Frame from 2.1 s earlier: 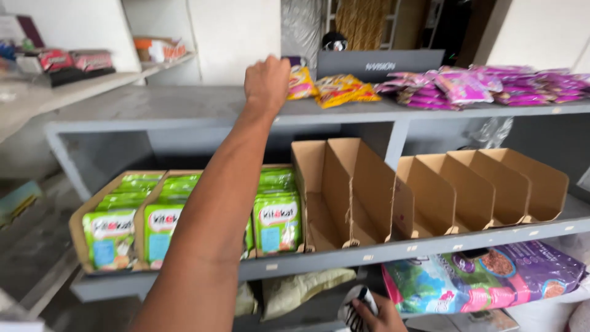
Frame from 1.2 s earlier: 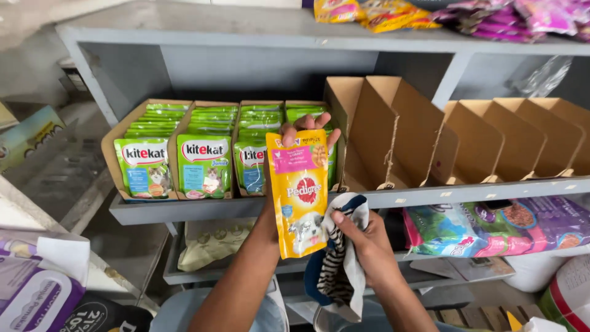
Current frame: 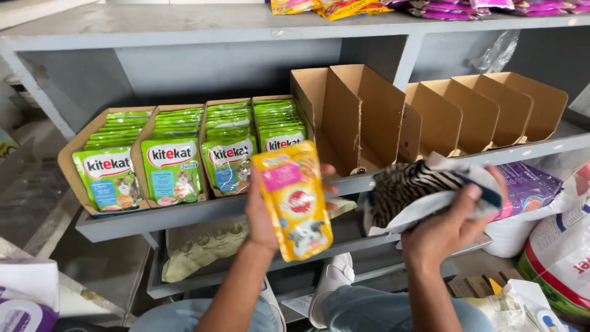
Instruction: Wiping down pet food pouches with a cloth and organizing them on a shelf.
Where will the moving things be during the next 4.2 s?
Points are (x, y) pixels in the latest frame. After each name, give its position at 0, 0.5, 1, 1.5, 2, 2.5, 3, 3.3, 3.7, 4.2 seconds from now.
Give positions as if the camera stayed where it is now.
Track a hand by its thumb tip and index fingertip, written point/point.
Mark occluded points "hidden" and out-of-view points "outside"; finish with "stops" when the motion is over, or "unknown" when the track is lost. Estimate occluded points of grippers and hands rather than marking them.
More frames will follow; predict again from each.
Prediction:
yellow Pedigree puppy food pouch: (294, 201) (303, 214) (347, 240) (304, 208) (321, 237) (318, 231) (312, 233) (301, 211) (310, 231) (319, 236)
white cloth with striped and blue patches: (429, 194) (349, 211) (372, 187) (306, 228) (326, 227) (322, 235) (325, 231) (308, 246) (323, 235) (332, 236)
left hand: (253, 165)/(313, 152) (283, 192)/(317, 186) (321, 202)/(361, 191) (273, 182)/(314, 158) (285, 197)/(341, 176) (284, 201)/(332, 171) (284, 195)/(333, 169) (256, 180)/(310, 156) (276, 191)/(329, 165) (281, 195)/(335, 171)
right hand: (473, 187)/(489, 168) (312, 249)/(318, 214) (359, 219)/(369, 174) (290, 273)/(284, 224) (320, 256)/(309, 217) (303, 272)/(297, 226) (309, 259)/(310, 208) (291, 280)/(280, 235) (312, 263)/(307, 209) (311, 269)/(305, 218)

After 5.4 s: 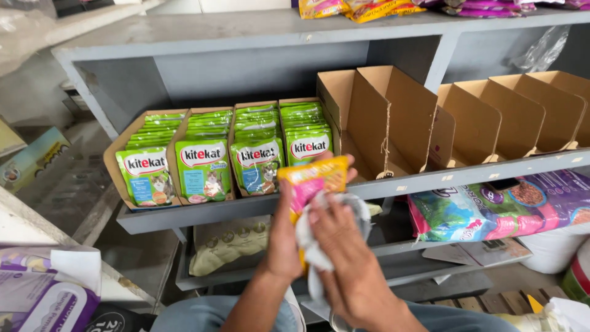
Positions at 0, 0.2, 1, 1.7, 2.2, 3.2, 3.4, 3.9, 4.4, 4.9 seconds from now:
yellow Pedigree puppy food pouch: (312, 210) (315, 215) (312, 228) (290, 189) (325, 194) (304, 188) (325, 215) (309, 193) (298, 189) (330, 219)
white cloth with striped and blue patches: (332, 235) (313, 247) (334, 240) (325, 264) (339, 224) (317, 233) (342, 222) (323, 237) (310, 239) (344, 232)
left hand: (284, 181)/(328, 151) (296, 189)/(333, 157) (285, 190)/(330, 161) (255, 172)/(308, 147) (292, 182)/(354, 168) (271, 178)/(322, 154) (316, 214)/(335, 194) (287, 194)/(309, 189) (277, 182)/(316, 153) (309, 207)/(337, 194)
right hand: (313, 264)/(312, 218) (314, 265)/(308, 216) (336, 245)/(330, 197) (361, 230)/(341, 239) (322, 278)/(306, 234) (321, 289)/(295, 240) (339, 250)/(337, 198) (316, 278)/(306, 234) (318, 286)/(298, 238) (329, 266)/(327, 213)

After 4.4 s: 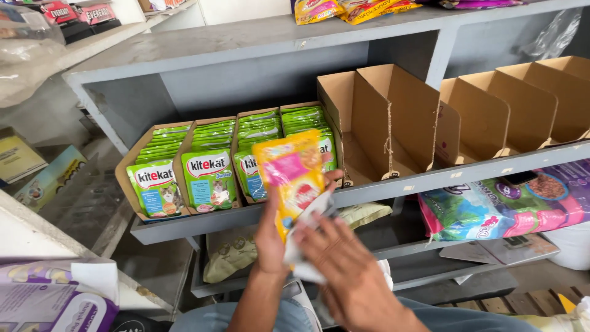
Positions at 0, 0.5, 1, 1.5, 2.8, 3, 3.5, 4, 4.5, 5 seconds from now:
yellow Pedigree puppy food pouch: (297, 191) (332, 219) (319, 210) (346, 227) (332, 203) (351, 209) (354, 213) (349, 210) (349, 211) (324, 220)
white cloth with striped and blue patches: (312, 240) (344, 231) (335, 234) (356, 235) (340, 261) (367, 263) (384, 277) (373, 276) (371, 276) (371, 284)
left hand: (275, 185)/(314, 155) (311, 208)/(338, 194) (303, 199)/(336, 177) (322, 212)/(361, 197) (313, 205)/(327, 180) (342, 203)/(338, 180) (329, 207)/(328, 223) (322, 194)/(324, 204) (329, 202)/(331, 204) (304, 205)/(313, 181)
right hand: (321, 286)/(299, 239) (331, 266)/(326, 213) (327, 276)/(317, 224) (354, 240)/(360, 197) (321, 244)/(346, 189) (359, 233)/(353, 190) (355, 233)/(355, 194) (351, 223)/(340, 202) (365, 229)/(341, 198) (358, 232)/(342, 196)

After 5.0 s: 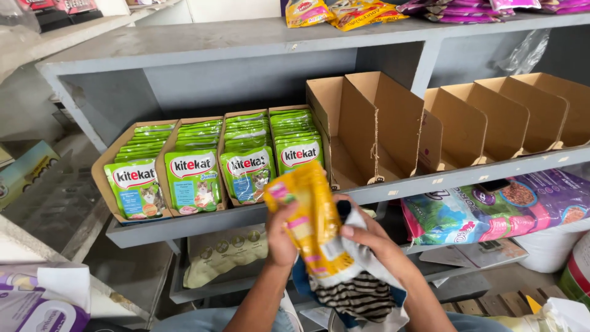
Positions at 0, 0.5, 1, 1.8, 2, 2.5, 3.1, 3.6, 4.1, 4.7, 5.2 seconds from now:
yellow Pedigree puppy food pouch: (313, 223) (325, 235) (312, 217) (316, 237) (317, 223) (326, 250) (311, 220) (316, 240) (332, 236) (309, 239) (288, 222)
white cloth with striped and blue patches: (358, 286) (330, 216) (315, 235) (325, 230) (320, 238) (339, 231) (314, 244) (322, 244) (334, 233) (320, 244) (330, 244)
left hand: (293, 208)/(302, 185) (295, 200)/(324, 175) (269, 187)/(327, 166) (285, 191)/(341, 174) (281, 186)/(331, 166) (301, 208)/(339, 188) (270, 184)/(326, 170) (284, 198)/(338, 176) (304, 193)/(356, 180) (270, 186)/(334, 172) (240, 176)/(293, 153)
right hand: (345, 235)/(330, 201) (317, 255)/(320, 236) (295, 278)/(287, 231) (315, 257)/(311, 211) (301, 284)/(294, 233) (324, 249)/(328, 202) (304, 287)/(287, 237) (316, 257)/(314, 208) (326, 248)/(323, 209) (314, 262)/(310, 212) (333, 250)/(336, 227)

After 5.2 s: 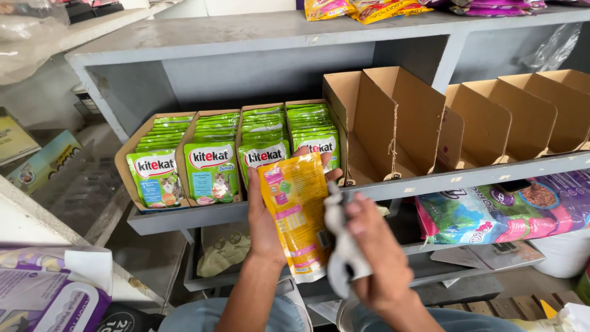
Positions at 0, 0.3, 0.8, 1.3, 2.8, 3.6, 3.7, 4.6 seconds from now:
yellow Pedigree puppy food pouch: (300, 217) (332, 226) (319, 217) (329, 227) (267, 201) (347, 200) (320, 193) (269, 195)
white cloth with striped and blue patches: (343, 242) (336, 231) (323, 230) (332, 227) (306, 274) (353, 213) (335, 240) (325, 269)
left hand: (251, 168)/(306, 146) (298, 184)/(347, 167) (280, 175)/(337, 162) (302, 192)/(349, 168) (215, 167)/(247, 133) (330, 214)/(352, 190) (286, 189)/(334, 162) (254, 183)/(275, 166)
right hand: (345, 248)/(349, 224) (316, 265)/(312, 222) (308, 274)/(296, 226) (321, 257)/(319, 214) (312, 244)/(304, 239) (333, 252)/(337, 199) (308, 289)/(303, 231) (334, 269)/(319, 226)

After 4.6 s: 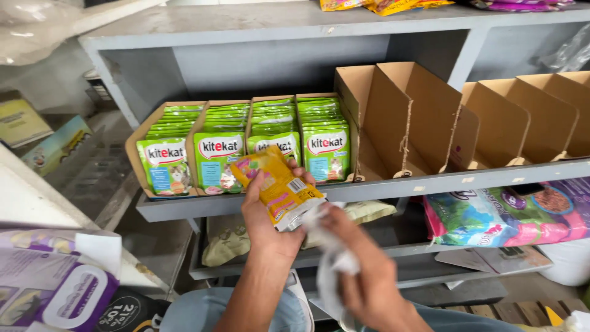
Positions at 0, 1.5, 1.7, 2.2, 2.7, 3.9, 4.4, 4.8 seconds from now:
yellow Pedigree puppy food pouch: (277, 187) (424, 151) (408, 162) (362, 71) (349, 121) (353, 106) stops
white cloth with striped and blue patches: (332, 263) (395, 252) (386, 252) (398, 230) (374, 223) (386, 196) (376, 193) (373, 202)
yellow Pedigree puppy food pouch: (342, 4) (342, 4) (342, 4) (342, 4) (342, 4) (342, 4) outside outside
left hand: (263, 174)/(284, 158) (395, 133)/(375, 73) (401, 155)/(420, 98) (347, 51)/(342, 44) (345, 88)/(352, 85) (349, 83)/(351, 70) outside (341, 8)/(333, 7)
right hand: (341, 263)/(327, 219) (435, 211)/(416, 208) (417, 213)/(398, 207) (418, 195)/(405, 186) (362, 213)/(368, 175) (376, 189)/(388, 165) (367, 190)/(379, 178) (366, 196)/(377, 177)

